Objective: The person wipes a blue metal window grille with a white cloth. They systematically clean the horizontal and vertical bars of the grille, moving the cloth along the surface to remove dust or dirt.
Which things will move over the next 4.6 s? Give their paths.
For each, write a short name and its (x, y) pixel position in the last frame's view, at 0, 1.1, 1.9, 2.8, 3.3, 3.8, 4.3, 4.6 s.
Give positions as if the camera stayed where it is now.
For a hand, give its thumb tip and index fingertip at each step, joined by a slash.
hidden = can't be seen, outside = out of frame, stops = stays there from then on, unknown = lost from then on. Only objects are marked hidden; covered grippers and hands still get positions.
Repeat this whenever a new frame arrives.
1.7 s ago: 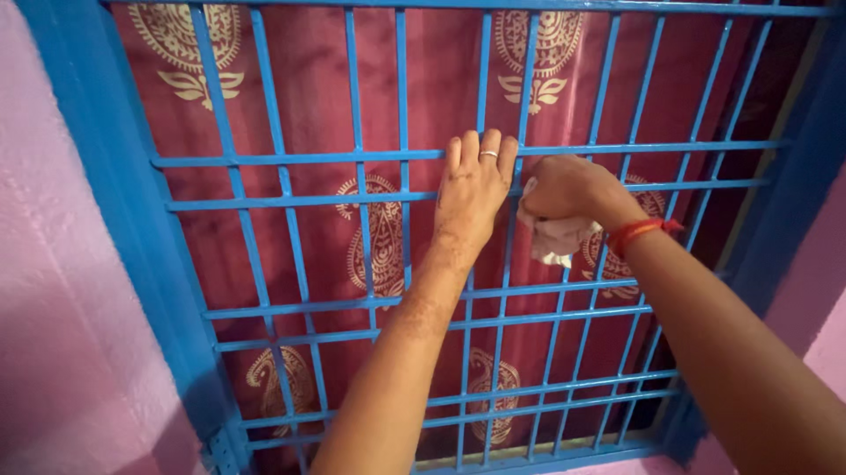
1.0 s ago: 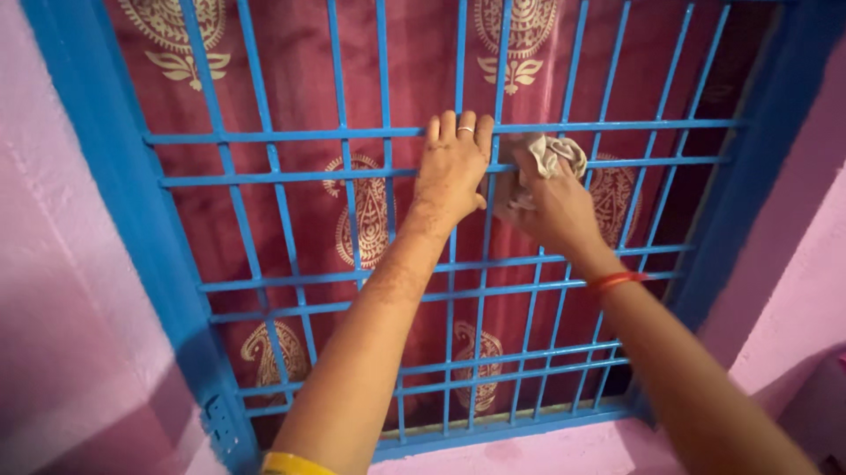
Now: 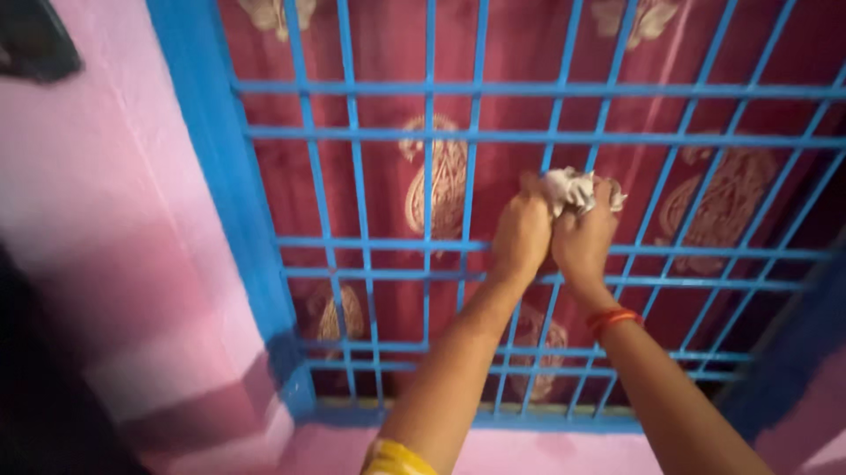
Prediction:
white cloth: (575, 191) (560, 184) (569, 158) (568, 188) (596, 212) (597, 225) (582, 210) (574, 236)
left hand: (552, 195)/(541, 190) (532, 171)/(532, 196) (535, 169)/(529, 190) (538, 167)/(529, 178) (538, 177)/(522, 189) (547, 171)/(529, 184) (540, 168)/(538, 195) (532, 173)/(534, 216)
right hand: (572, 197)/(582, 171) (578, 195)/(586, 172) (600, 118)/(572, 126) (574, 198)/(574, 170) (602, 229)/(632, 190) (564, 217)/(573, 208) (565, 188)/(573, 187) (580, 236)/(583, 209)

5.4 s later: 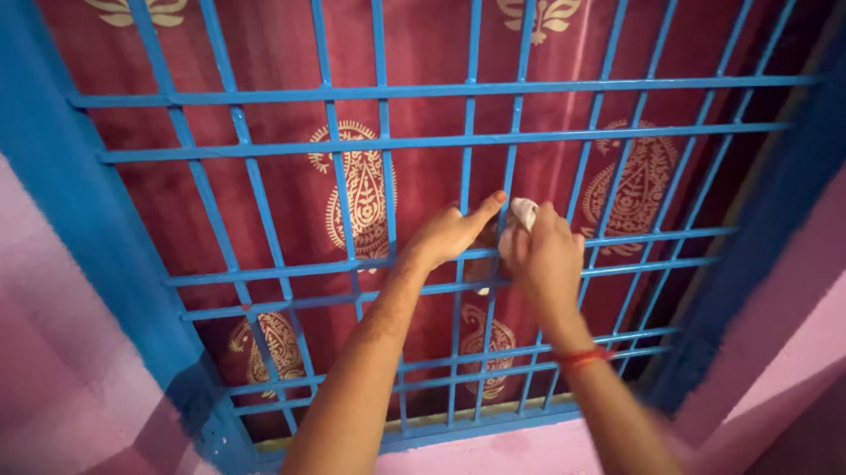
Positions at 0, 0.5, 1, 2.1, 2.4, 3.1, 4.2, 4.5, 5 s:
white cloth: (517, 230) (520, 225) (529, 223) (551, 228) (537, 239) (551, 229) (543, 234) (546, 242) (554, 238)
left hand: (500, 194)/(462, 225) (497, 191)/(483, 240) (501, 191)/(483, 238) (497, 197)/(470, 247) (499, 196)/(472, 245) (501, 195)/(467, 243) (500, 195)/(458, 236) stops
right hand: (522, 223)/(534, 216) (512, 215)/(524, 197) (524, 245)/(532, 216) (531, 261)/(529, 231) (506, 274)/(500, 245) (489, 259)/(494, 242) (497, 256)/(523, 254) (492, 264)/(505, 235) (490, 251)/(510, 243)

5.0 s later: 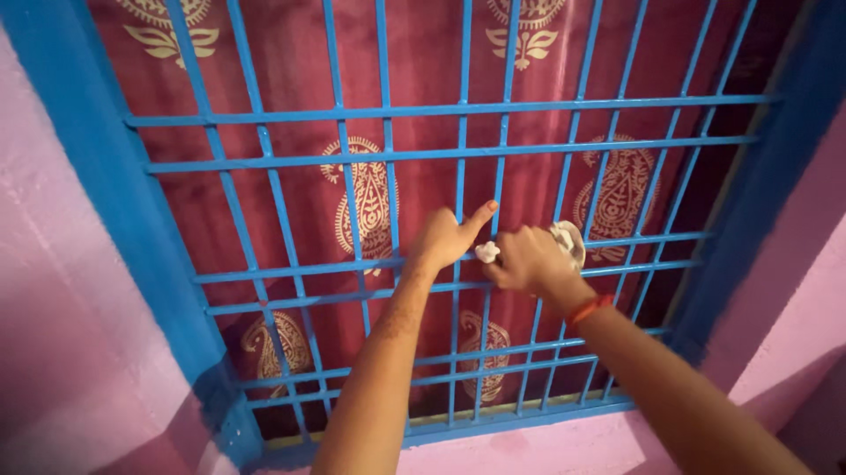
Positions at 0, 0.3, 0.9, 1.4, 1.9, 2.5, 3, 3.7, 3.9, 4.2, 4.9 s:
white cloth: (549, 247) (539, 247) (547, 258) (588, 146) (566, 168) (551, 192) (552, 203) (551, 186) (549, 179) (564, 201) (503, 243)
right hand: (489, 260)/(508, 252) (484, 270)/(501, 244) (507, 275)/(501, 241) (554, 182)/(600, 136) (547, 180)/(563, 167) (536, 198)/(561, 180) (527, 218)/(552, 197) (529, 199)/(557, 175) (528, 194)/(552, 167) (533, 226)/(553, 194) (491, 244)/(495, 245)

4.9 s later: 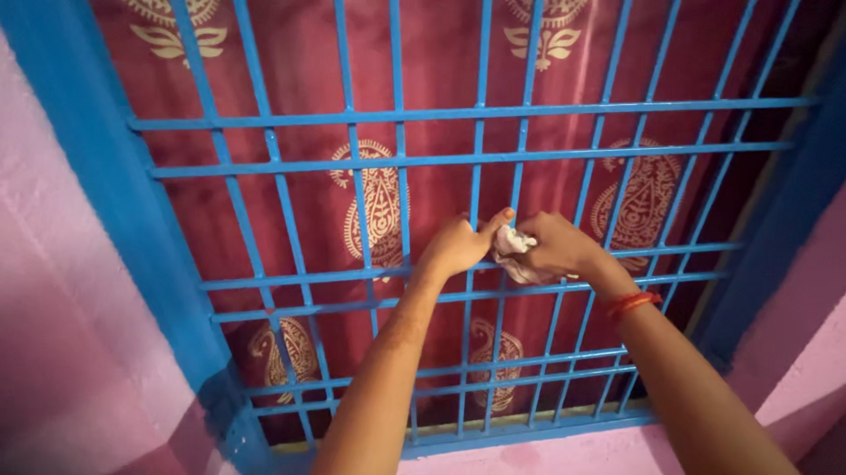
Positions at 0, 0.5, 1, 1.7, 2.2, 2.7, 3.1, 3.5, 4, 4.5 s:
white cloth: (521, 256) (527, 258) (529, 255) (548, 270) (534, 266) (543, 277) (530, 269) (538, 280) (535, 268) (539, 280)
right hand: (509, 257)/(512, 258) (515, 261)/(515, 259) (497, 256)/(517, 251) (493, 302)/(519, 241) (510, 275)/(528, 272) (506, 299)/(526, 262) (503, 293)/(535, 278) (491, 297)/(527, 273) (508, 287)/(530, 285) (502, 294)/(519, 263)

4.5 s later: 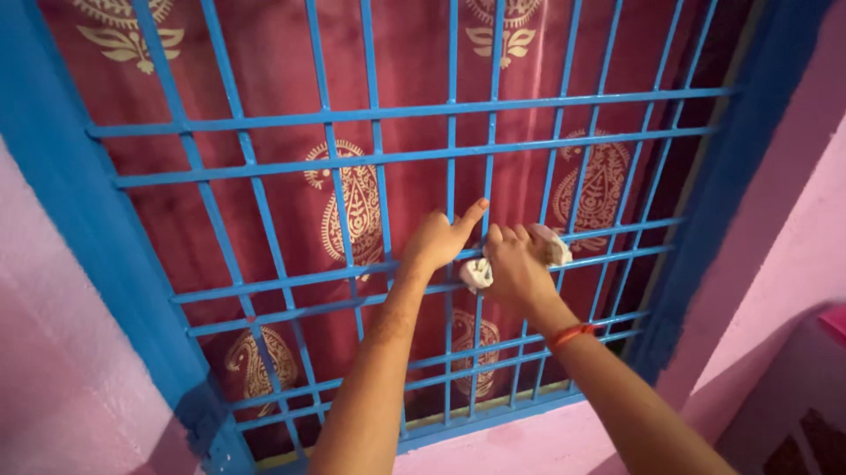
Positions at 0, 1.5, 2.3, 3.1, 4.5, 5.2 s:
white cloth: (513, 261) (475, 281) (514, 283) (512, 269) (507, 281) (536, 282)
left hand: (485, 201)/(456, 245) (479, 201)/(466, 241) (479, 207)/(442, 247) (492, 235)/(446, 269) (489, 246)/(430, 256) (490, 245)/(432, 258)
right hand: (480, 278)/(493, 247) (460, 315)/(450, 283) (519, 299)/(517, 275) (462, 283)/(486, 264) (467, 293)/(486, 255) (551, 299)/(527, 264)

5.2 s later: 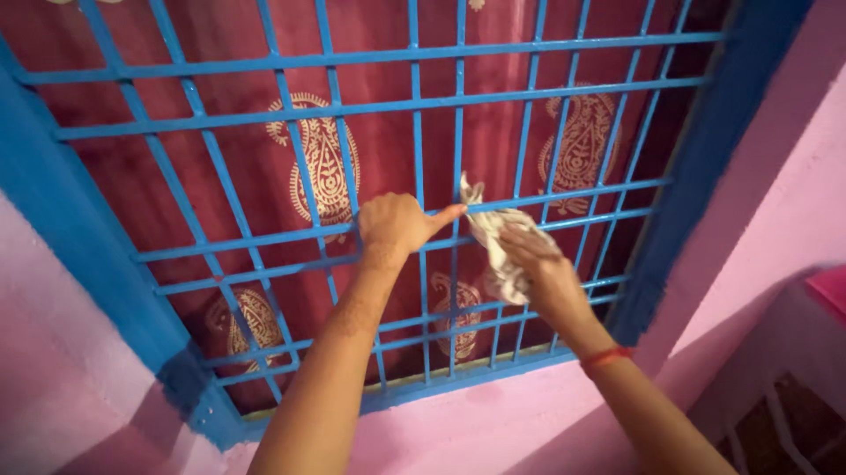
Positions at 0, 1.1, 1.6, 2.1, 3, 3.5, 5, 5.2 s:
white cloth: (509, 251) (489, 247) (493, 244) (475, 253) (480, 251) (454, 245) (468, 229) (472, 233)
left hand: (464, 213)/(406, 225) (466, 214)/(407, 223) (465, 213)/(409, 222) (466, 217)/(406, 221) (463, 217)/(406, 224) (460, 211)/(405, 222) (433, 184)/(403, 221) (429, 180)/(402, 216)
right hand: (523, 269)/(500, 233) (482, 262)/(488, 224) (476, 266)/(494, 231) (461, 270)/(474, 236) (463, 258)/(477, 242) (444, 272)/(452, 238) (424, 240)/(462, 191) (456, 238)/(457, 206)

